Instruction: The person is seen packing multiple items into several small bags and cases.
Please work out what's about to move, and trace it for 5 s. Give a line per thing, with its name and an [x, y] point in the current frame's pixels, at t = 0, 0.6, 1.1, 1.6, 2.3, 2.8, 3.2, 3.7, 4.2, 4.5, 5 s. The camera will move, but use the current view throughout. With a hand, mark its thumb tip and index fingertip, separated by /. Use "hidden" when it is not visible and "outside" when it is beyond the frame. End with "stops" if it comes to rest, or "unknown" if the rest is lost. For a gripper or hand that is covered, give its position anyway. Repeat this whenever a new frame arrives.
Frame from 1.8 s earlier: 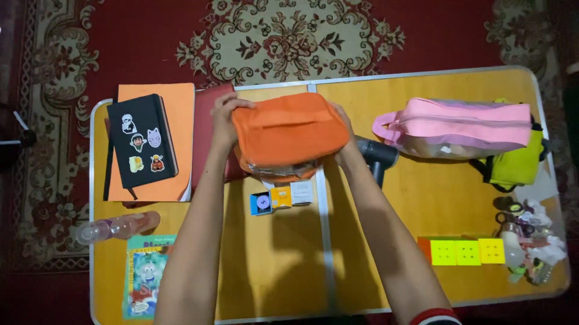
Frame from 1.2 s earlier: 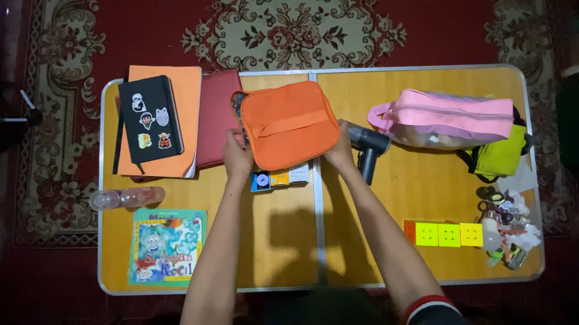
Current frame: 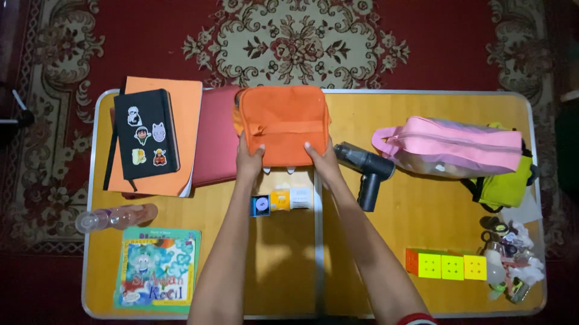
orange fabric bag: [283, 126] [289, 143] stops
black notebook with stickers: [147, 134] [147, 134] [147, 134] [147, 134] [173, 136] [193, 137] [213, 127] [207, 131] [211, 141] [199, 145] [157, 175]
large orange book: [166, 138] [166, 138] [166, 138] [166, 138] [185, 145] [200, 148] [213, 161] [207, 168] [214, 168] [222, 163] [175, 257]
left hand: [263, 146]/[243, 129] [253, 148]/[231, 133] [206, 195]/[196, 178] [152, 202]/[139, 188] [174, 170]/[133, 160] [187, 167]/[182, 166] [201, 173]/[187, 171] [195, 179]/[180, 180] [196, 172]/[193, 175] [204, 175]/[204, 172] [167, 222]/[162, 198]
right hand: [305, 144]/[317, 129] [315, 151]/[332, 139] [251, 193]/[278, 172] [211, 205]/[231, 185] [212, 173]/[215, 185] [235, 177]/[242, 167] [251, 185]/[251, 179] [233, 162]/[249, 140] [228, 174]/[253, 153] [216, 182]/[240, 167] [212, 193]/[245, 160]

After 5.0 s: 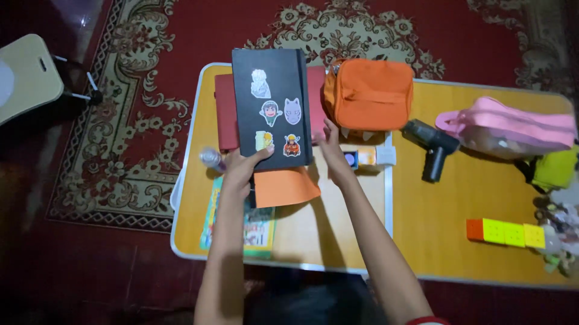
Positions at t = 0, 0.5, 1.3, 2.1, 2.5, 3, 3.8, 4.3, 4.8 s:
black notebook with stickers: [271, 108] [288, 190] [280, 202] [287, 210] [301, 220] stops
large orange book: [284, 176] [312, 219] [305, 226] [322, 235] stops
red Acer laptop: [228, 110] [228, 110] [228, 110] [228, 110] [228, 110] [282, 119] [272, 113] [276, 113] [280, 117]
left hand: [271, 152]/[261, 138] [278, 228]/[275, 215] [280, 227]/[264, 219] [286, 212]/[264, 200] [280, 169]/[262, 151] [262, 140]/[246, 123] [232, 153]/[212, 117] [233, 145]/[211, 115] [257, 126]/[241, 109]
right hand: [307, 135]/[326, 119] [357, 202]/[345, 192] [330, 217]/[328, 197] [327, 206]/[335, 191] [315, 170]/[323, 154] [324, 141]/[338, 139] [315, 148]/[334, 140] [315, 148]/[336, 147] [313, 147]/[338, 142]

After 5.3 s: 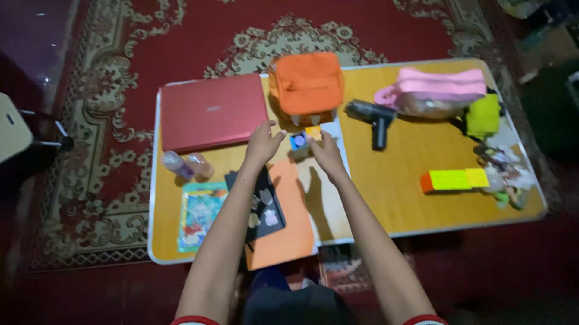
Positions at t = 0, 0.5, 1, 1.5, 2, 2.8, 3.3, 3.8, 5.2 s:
orange fabric bag: [307, 86] [307, 86] [303, 81] [300, 78] [288, 80] stops
black handheld vacuum: [375, 117] [375, 117] [375, 117] [375, 117] [375, 117] [375, 117] [375, 117] [371, 118] [382, 136]
left hand: [284, 133]/[273, 123] [290, 131]/[276, 123] [279, 91]/[264, 83] [284, 96]/[263, 75] [274, 97]/[248, 77] [369, 125]/[359, 111] [376, 142]/[362, 131] [362, 151]/[355, 148] [401, 93]/[385, 98]
right hand: [307, 137]/[321, 130] [335, 134]/[340, 133] [332, 97]/[347, 99] [317, 94]/[327, 94] [307, 90]/[317, 92] [389, 123]/[388, 121] [393, 141]/[395, 139] [367, 147]/[369, 146] [462, 99]/[465, 103]

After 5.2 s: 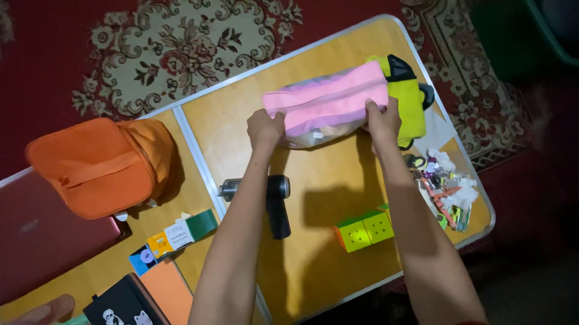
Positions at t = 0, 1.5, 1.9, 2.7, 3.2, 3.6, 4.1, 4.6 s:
pink zippered pouch: [326, 105] [205, 121] [214, 122] stops
neon yellow and black glove: [406, 108] [406, 108] [406, 108] [406, 108] [406, 108] [372, 125] [384, 120] [383, 169]
left hand: [284, 111]/[270, 119] [161, 139]/[152, 140] [232, 159]/[221, 150] [356, 202]/[346, 189] [353, 157]/[348, 150] [339, 127]/[334, 117] [366, 104]/[368, 110] [355, 157]/[348, 148]
right hand: [367, 99]/[376, 97] [265, 117]/[291, 102] [315, 157]/[330, 144] [395, 200]/[393, 186] [376, 158]/[381, 153] [355, 147]/[378, 114] [384, 122]/[387, 106] [381, 155]/[402, 125]

